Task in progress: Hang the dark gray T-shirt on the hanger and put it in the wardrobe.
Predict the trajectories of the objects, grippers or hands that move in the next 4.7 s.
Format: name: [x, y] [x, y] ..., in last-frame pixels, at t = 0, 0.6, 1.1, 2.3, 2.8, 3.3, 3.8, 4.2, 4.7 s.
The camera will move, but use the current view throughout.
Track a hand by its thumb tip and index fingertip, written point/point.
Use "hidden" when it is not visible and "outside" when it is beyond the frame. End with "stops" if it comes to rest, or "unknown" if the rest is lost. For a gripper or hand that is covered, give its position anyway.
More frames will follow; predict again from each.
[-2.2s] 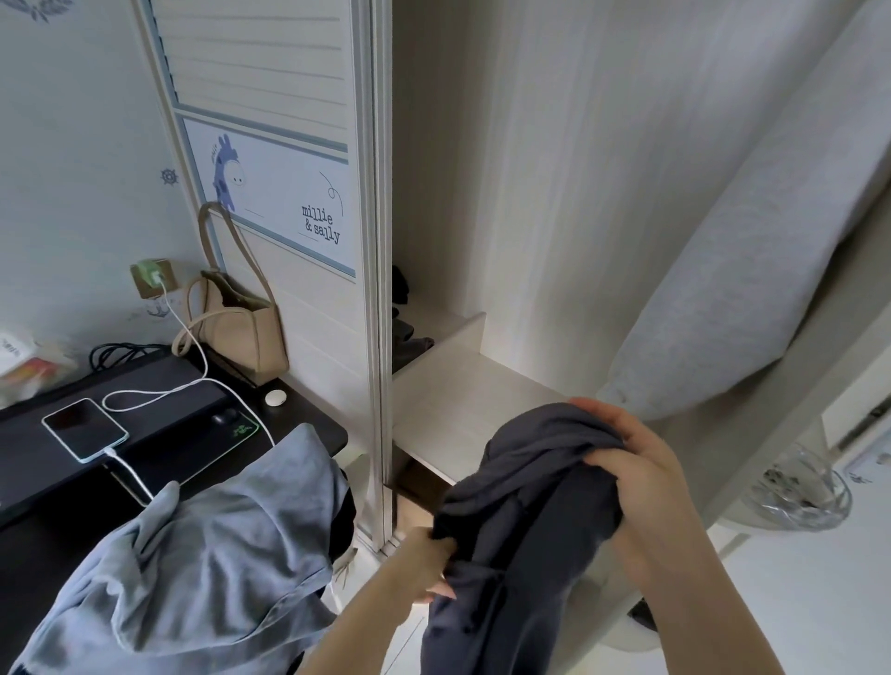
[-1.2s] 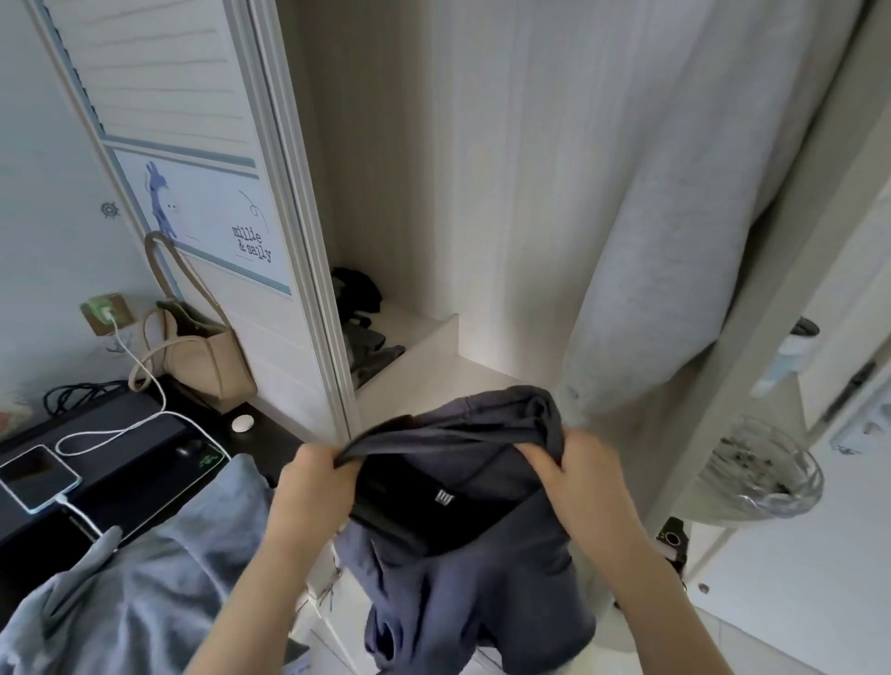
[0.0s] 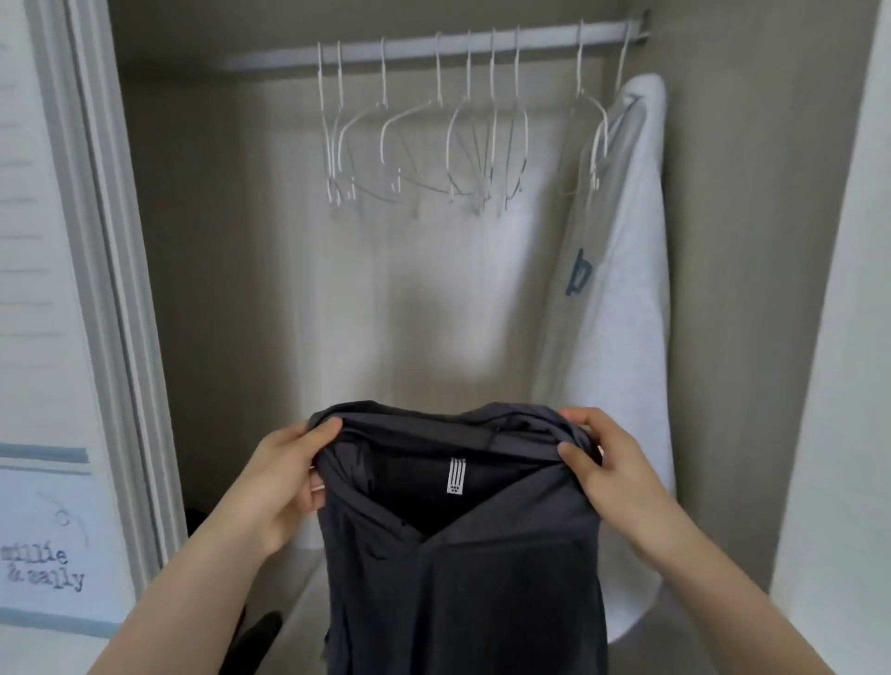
dark gray hooded T-shirt: [462, 550] [438, 432] [400, 374] [392, 402] [372, 455] [333, 463] [329, 474] [357, 476] [399, 463]
white wire hanger: [585, 146] [585, 146] [577, 129] [595, 198] [518, 379] [485, 363] [448, 364] [448, 359] [429, 362]
left hand: [342, 423]/[355, 427] [397, 285]/[397, 295] [407, 248]/[404, 259] [390, 270]/[382, 286] [371, 314]/[363, 328] [337, 323]/[328, 337] [331, 326]/[323, 339] [334, 324]/[333, 331] [398, 305]/[374, 320]
right hand: [558, 440]/[550, 421] [552, 236]/[559, 262] [590, 78]/[615, 66] [586, 218]/[577, 215] [551, 364]/[545, 370] [570, 365]/[551, 362] [543, 361]/[524, 356] [529, 352]/[512, 355] [510, 359]/[496, 348]

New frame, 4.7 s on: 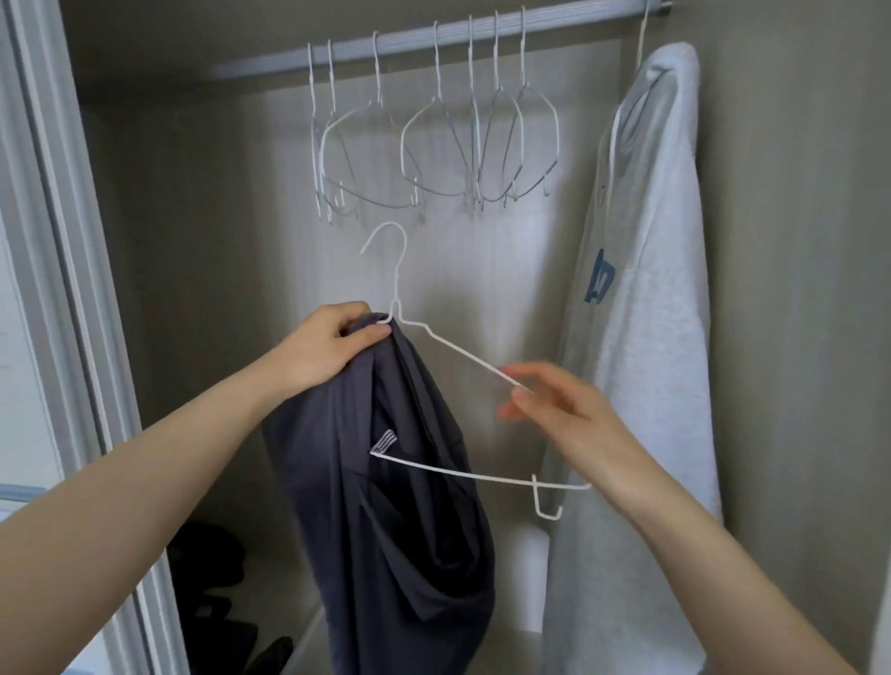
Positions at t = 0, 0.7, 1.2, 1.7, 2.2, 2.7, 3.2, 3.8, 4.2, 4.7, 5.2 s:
dark gray hooded T-shirt: [390, 508] [354, 527] [367, 547] [416, 536] [417, 536] [377, 512] [411, 484] [660, 454] [741, 437] [627, 357] [627, 341]
white wire hanger: [425, 390] [422, 378] [357, 391] [389, 363] [411, 334] [364, 308] [387, 288] [539, 262] [614, 239] [597, 126] [581, 79]
left hand: [388, 325]/[361, 344] [391, 333]/[373, 345] [319, 382]/[310, 387] [369, 368]/[358, 383] [316, 369]/[302, 391] [253, 353]/[255, 364] [307, 321]/[314, 323] [506, 325]/[517, 305] [576, 322]/[584, 281] [609, 274]/[614, 235] [710, 233]/[615, 150]
right hand: [513, 389]/[497, 376] [381, 576]/[380, 538] [521, 463]/[487, 463] [482, 367]/[486, 353] [492, 369]/[491, 377] [503, 351]/[486, 358] [527, 335]/[509, 343] [682, 259]/[659, 295] [763, 209]/[756, 242] [663, 97]/[659, 125] [669, 49]/[659, 62]

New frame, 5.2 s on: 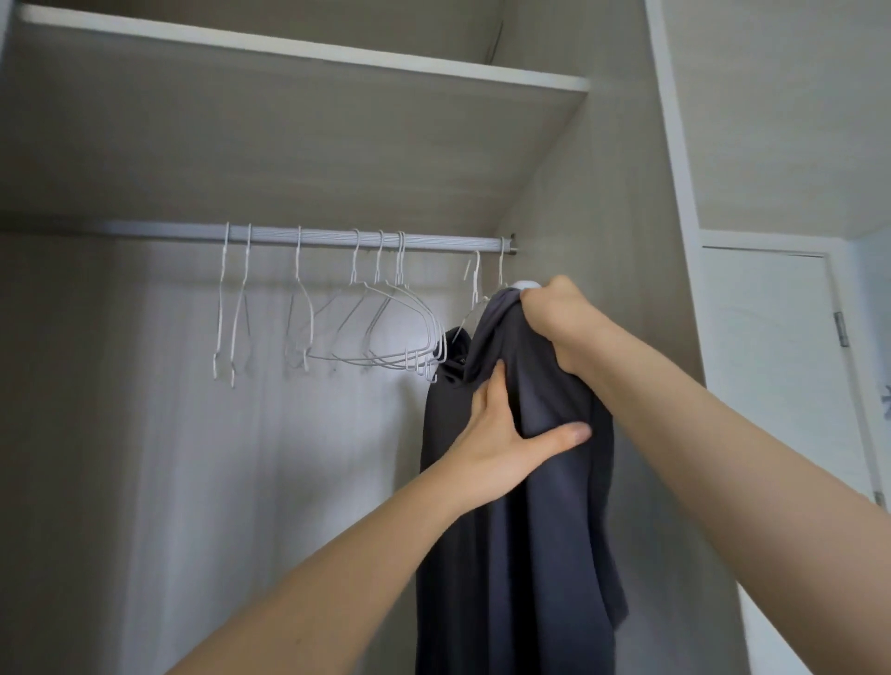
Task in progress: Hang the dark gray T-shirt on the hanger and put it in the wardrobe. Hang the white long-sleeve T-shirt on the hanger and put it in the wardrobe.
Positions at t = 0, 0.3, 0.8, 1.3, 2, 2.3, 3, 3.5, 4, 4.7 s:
dark gray hooded T-shirt: [522, 501] [491, 458] [460, 432] [457, 483] [473, 477] stops
white wire hanger: [475, 299] [479, 258] [461, 266] [466, 280] [466, 280] hidden hidden hidden hidden hidden
left hand: [588, 431]/[507, 354] [490, 422]/[464, 335] [428, 455]/[424, 388] [425, 506]/[432, 435] [362, 663]/[365, 605] outside unknown
right hand: [534, 296]/[526, 299] [508, 258]/[502, 264] [471, 298]/[482, 283] [479, 367]/[475, 316] [432, 576]/[439, 494] outside unknown

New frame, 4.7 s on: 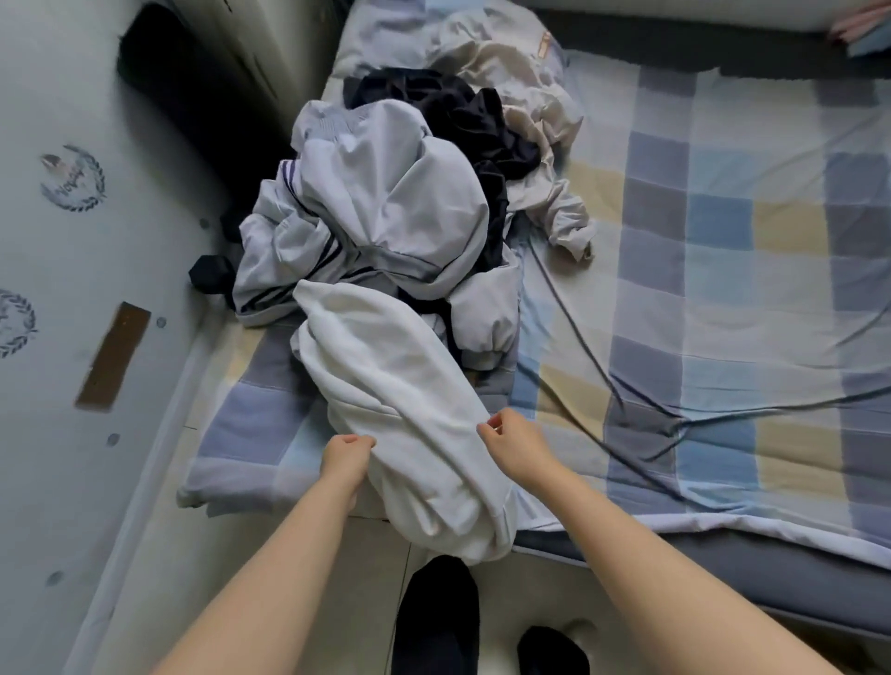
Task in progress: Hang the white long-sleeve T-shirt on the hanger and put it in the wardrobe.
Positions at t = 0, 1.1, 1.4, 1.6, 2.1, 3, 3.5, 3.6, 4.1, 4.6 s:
white long-sleeve T-shirt: [406, 418] [426, 424] outside hidden hidden hidden hidden hidden hidden hidden
left hand: [371, 440]/[371, 442] [341, 368]/[343, 371] [423, 388]/[410, 402] [687, 504]/[658, 491] unknown
right hand: [482, 423]/[491, 436] [604, 371]/[579, 377] unknown

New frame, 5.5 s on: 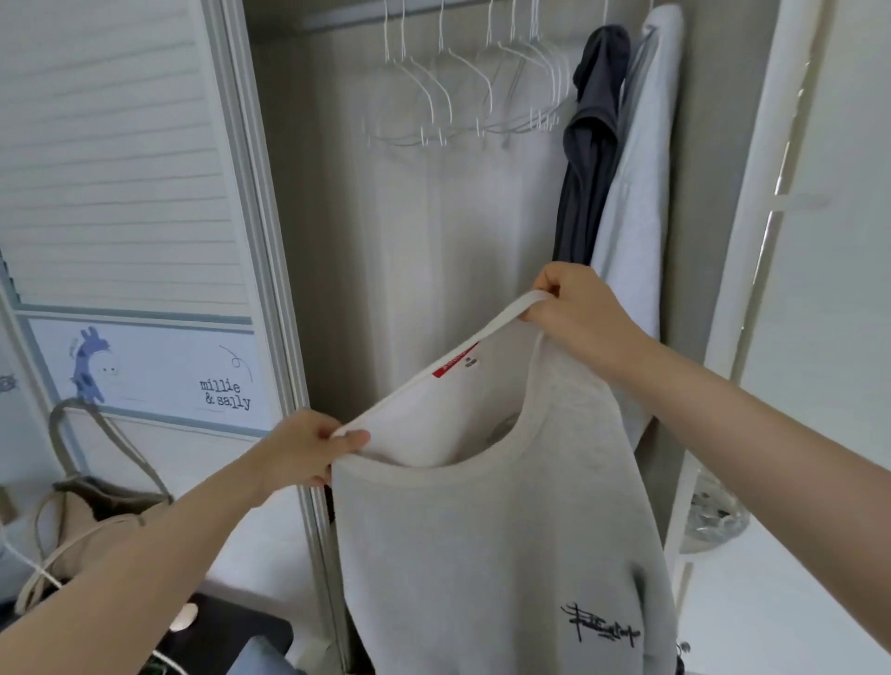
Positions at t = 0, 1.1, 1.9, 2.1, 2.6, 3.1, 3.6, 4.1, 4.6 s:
white long-sleeve T-shirt: [501, 529] [437, 352] [416, 276] [408, 263] [406, 261] [412, 295] [400, 359] [382, 398] [389, 381]
white wire hanger: [540, 83] [540, 83] [540, 83] [542, 76] [551, 54] [590, 77] [552, 214] [467, 253] [442, 310]
left hand: [368, 434]/[351, 458] [369, 227]/[363, 233] [413, 139]/[412, 150] [410, 139]/[411, 154] [413, 150]/[406, 168] [420, 182]/[409, 196] [390, 231]/[384, 236] [387, 283]/[383, 286] [408, 239]/[413, 252]
right hand: [520, 303]/[533, 308] [495, 276]/[504, 278] [582, 7]/[578, 24] [570, 37]/[568, 48] [584, 27]/[567, 36] [599, 57]/[600, 53] [570, 188]/[556, 201] [554, 208]/[535, 233] [478, 297]/[462, 314]

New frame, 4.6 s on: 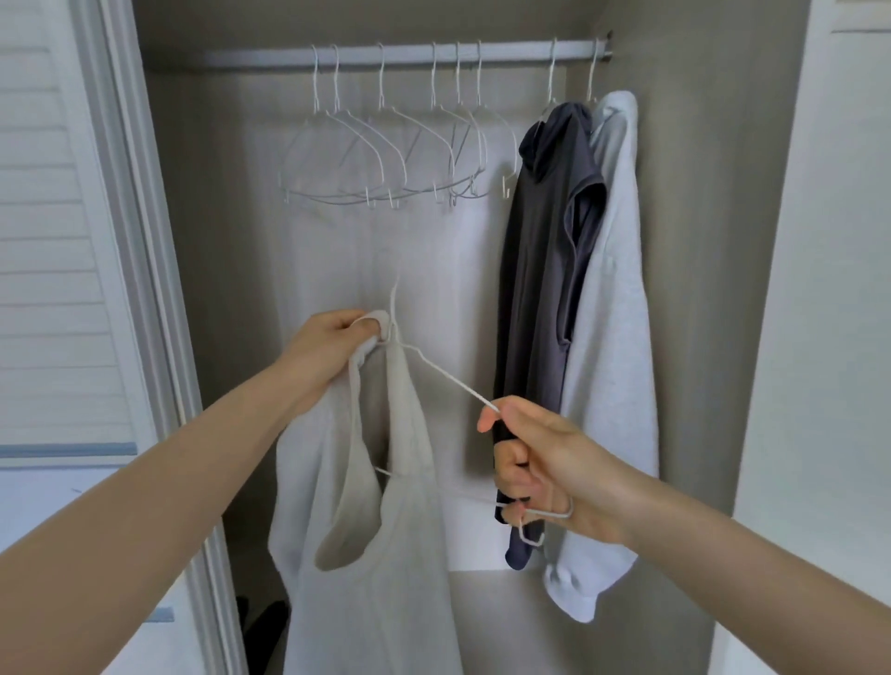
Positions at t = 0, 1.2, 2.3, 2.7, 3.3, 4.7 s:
white long-sleeve T-shirt: [365, 522] [376, 502] [463, 514] [514, 505] [485, 492] [615, 340]
white wire hanger: [425, 411] [430, 378] [481, 346] [485, 293] [494, 273] [595, 124]
left hand: [378, 324]/[381, 338] [415, 273]/[414, 312] [484, 310]/[462, 330] [401, 316]/[374, 354] [404, 285]/[386, 317] [589, 206]/[580, 194]
right hand: [499, 405]/[482, 432] [521, 379]/[499, 398] [537, 341]/[562, 378] [607, 307]/[636, 346] [600, 326]/[615, 372] [661, 96]/[649, 121]

